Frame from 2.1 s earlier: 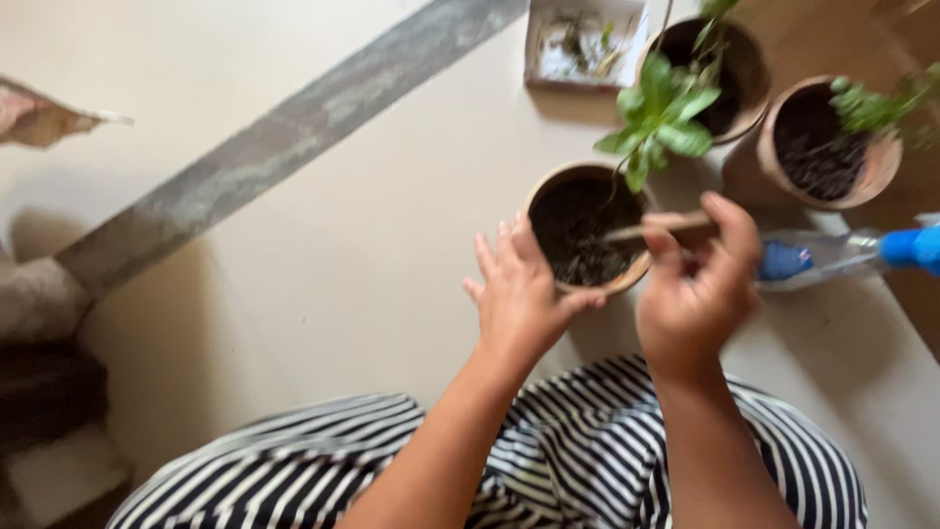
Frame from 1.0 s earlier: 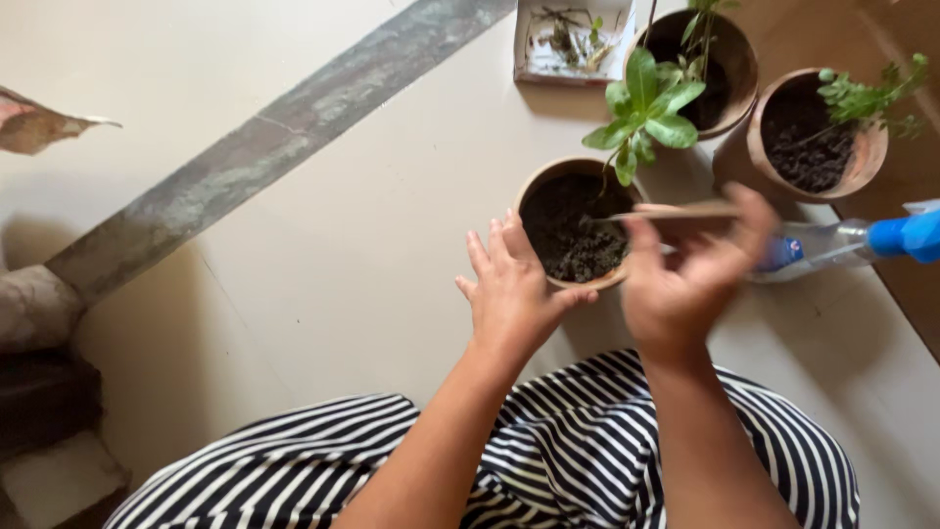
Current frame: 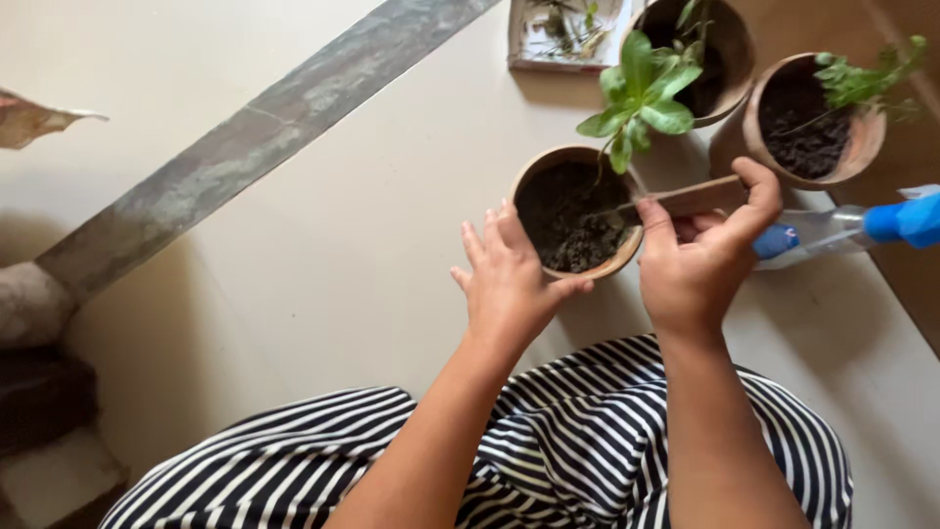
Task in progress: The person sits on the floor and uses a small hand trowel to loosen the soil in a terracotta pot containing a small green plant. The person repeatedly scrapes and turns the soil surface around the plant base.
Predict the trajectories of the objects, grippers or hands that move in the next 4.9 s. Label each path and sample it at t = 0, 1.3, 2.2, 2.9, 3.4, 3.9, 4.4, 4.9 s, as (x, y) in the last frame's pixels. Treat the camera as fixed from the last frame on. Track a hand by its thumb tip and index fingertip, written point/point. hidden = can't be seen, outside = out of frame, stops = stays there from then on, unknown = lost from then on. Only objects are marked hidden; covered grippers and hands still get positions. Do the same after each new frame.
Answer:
small wooden-handled trowel: (676, 201) (688, 229) (682, 232) (671, 231) (663, 225) (630, 212) (607, 198) (628, 205)
right hand: (646, 204)/(741, 173) (648, 219)/(736, 171) (639, 222)/(729, 176) (631, 226)/(718, 181) (622, 214)/(707, 172) (603, 207)/(668, 180) (588, 210)/(646, 175) (607, 213)/(683, 175)

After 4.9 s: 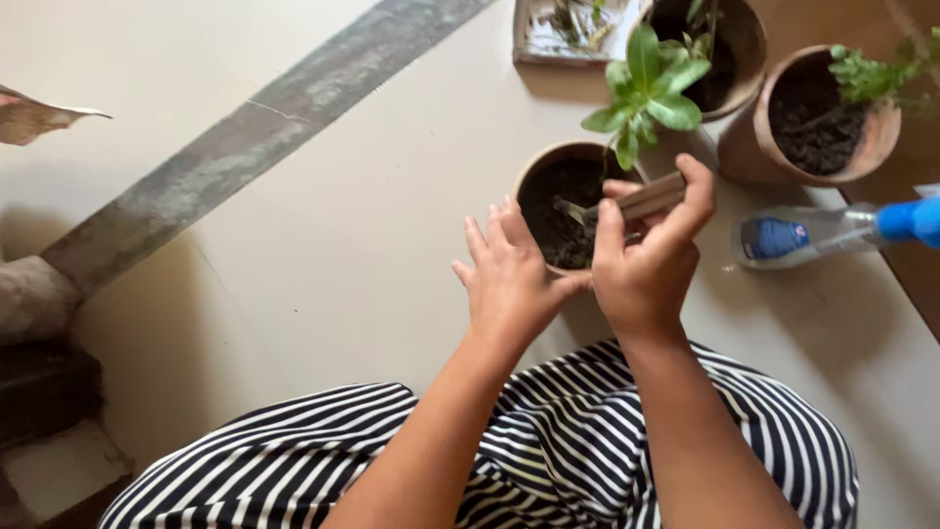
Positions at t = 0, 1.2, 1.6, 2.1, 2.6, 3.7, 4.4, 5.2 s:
small wooden-handled trowel: (632, 203) (678, 200) (644, 205) (609, 212) (670, 213) (587, 221) (663, 208) (639, 203)
left hand: (595, 282)/(501, 202) (594, 289)/(498, 202) (594, 288)/(496, 202) (589, 286)/(496, 200) (594, 288)/(499, 200) (575, 280)/(501, 198) (593, 288)/(497, 200) (590, 287)/(499, 199)
right hand: (611, 211)/(688, 173) (644, 200)/(720, 178) (608, 207)/(666, 184) (575, 219)/(623, 190) (628, 228)/(765, 173) (569, 228)/(609, 200) (626, 212)/(694, 196) (626, 206)/(694, 177)

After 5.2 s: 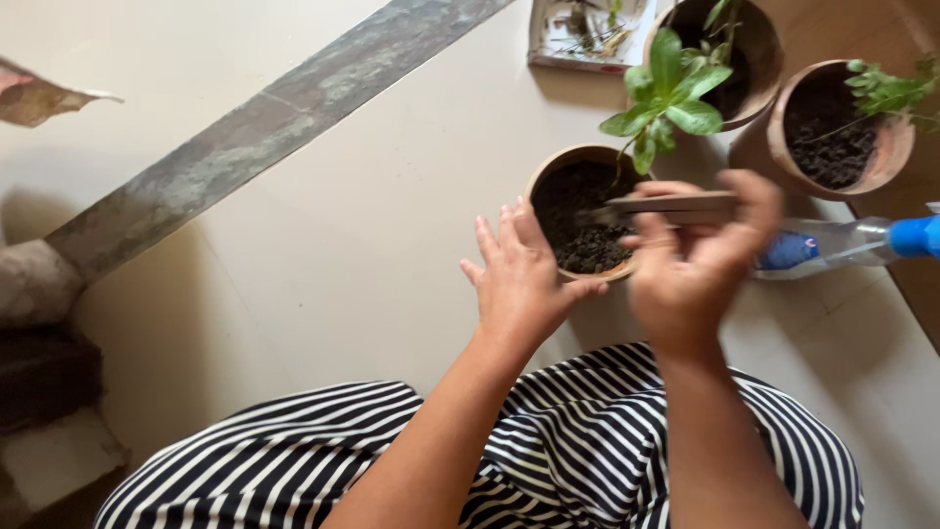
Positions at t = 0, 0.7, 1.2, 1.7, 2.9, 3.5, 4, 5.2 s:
small wooden-handled trowel: (664, 207) (624, 215) (613, 215) (668, 206) (668, 201) (689, 203) (681, 221) (720, 217)
right hand: (649, 210)/(724, 183) (611, 221)/(662, 182) (603, 221)/(647, 186) (639, 212)/(712, 177) (652, 212)/(710, 177) (677, 202)/(759, 156) (661, 216)/(723, 195) (720, 214)/(789, 202)

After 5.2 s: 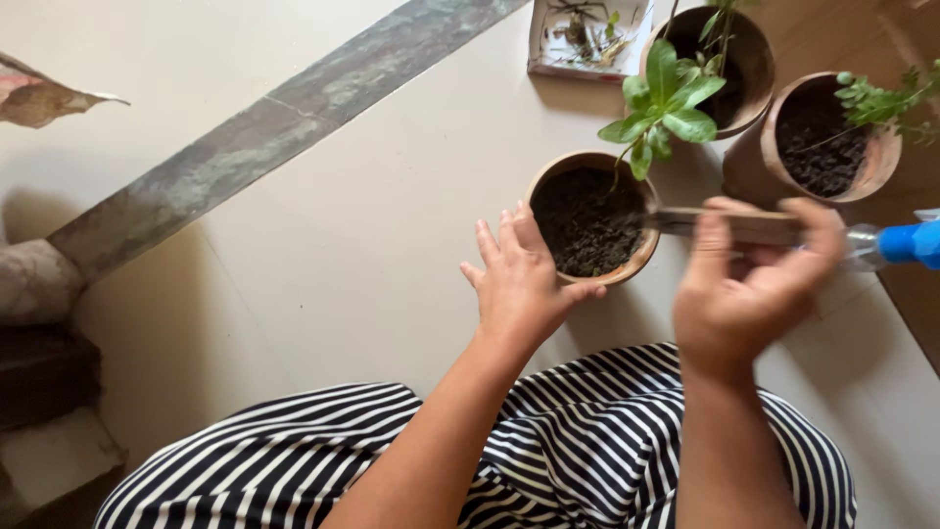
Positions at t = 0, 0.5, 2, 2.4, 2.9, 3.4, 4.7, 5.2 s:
small wooden-handled trowel: (717, 223) (743, 222) (664, 212) (661, 216) (721, 218) (667, 220) (610, 216) (621, 209)
right hand: (716, 220)/(784, 209) (733, 226)/(810, 213) (657, 206)/(706, 195) (646, 207)/(695, 181) (691, 216)/(765, 208) (652, 217)/(704, 203) (599, 227)/(637, 181) (603, 218)/(617, 194)

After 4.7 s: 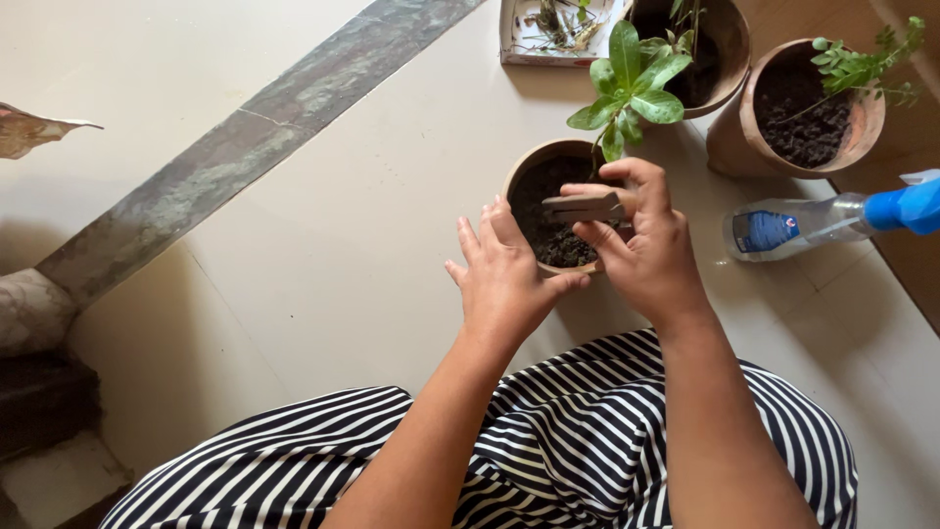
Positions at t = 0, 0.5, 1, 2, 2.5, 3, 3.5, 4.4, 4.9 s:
small wooden-handled trowel: (582, 207) (593, 199) (615, 197) (576, 200) (576, 199) (608, 197) (622, 196) (633, 203) (688, 199)
right hand: (571, 219)/(605, 170) (576, 209)/(587, 183) (591, 201)/(661, 160) (554, 205)/(599, 164) (564, 206)/(591, 179) (586, 200)/(638, 184) (611, 194)/(675, 180) (618, 208)/(664, 176) (657, 193)/(715, 181)

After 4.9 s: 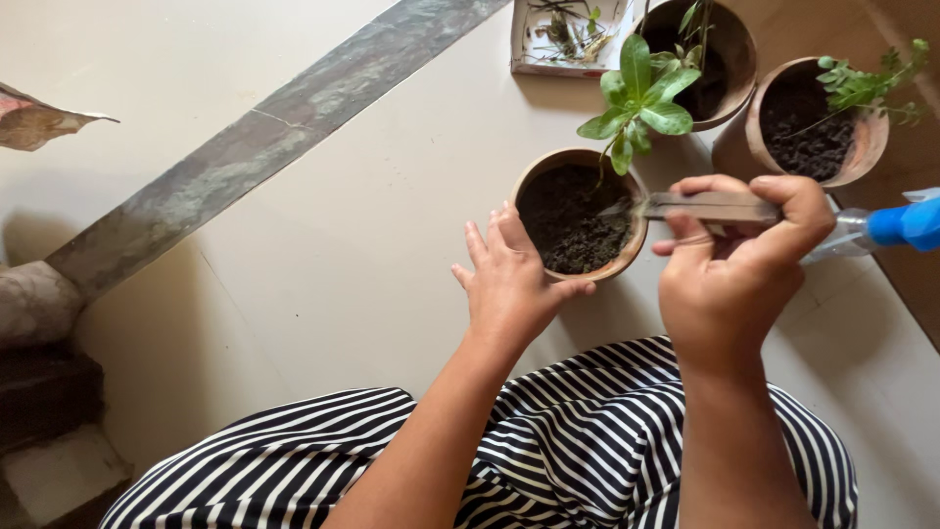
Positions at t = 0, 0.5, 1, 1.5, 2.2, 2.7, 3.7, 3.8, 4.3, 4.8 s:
small wooden-handled trowel: (699, 209) (646, 219) (639, 224) (621, 222) (602, 214) (627, 217) (638, 221) (673, 214) (636, 222) (624, 214)
right hand: (669, 202)/(727, 192) (630, 215)/(674, 193) (617, 222)/(669, 196) (606, 217)/(659, 195) (591, 217)/(640, 195) (616, 211)/(666, 189) (630, 216)/(680, 193) (658, 211)/(722, 204) (620, 225)/(667, 201) (605, 215)/(645, 190)

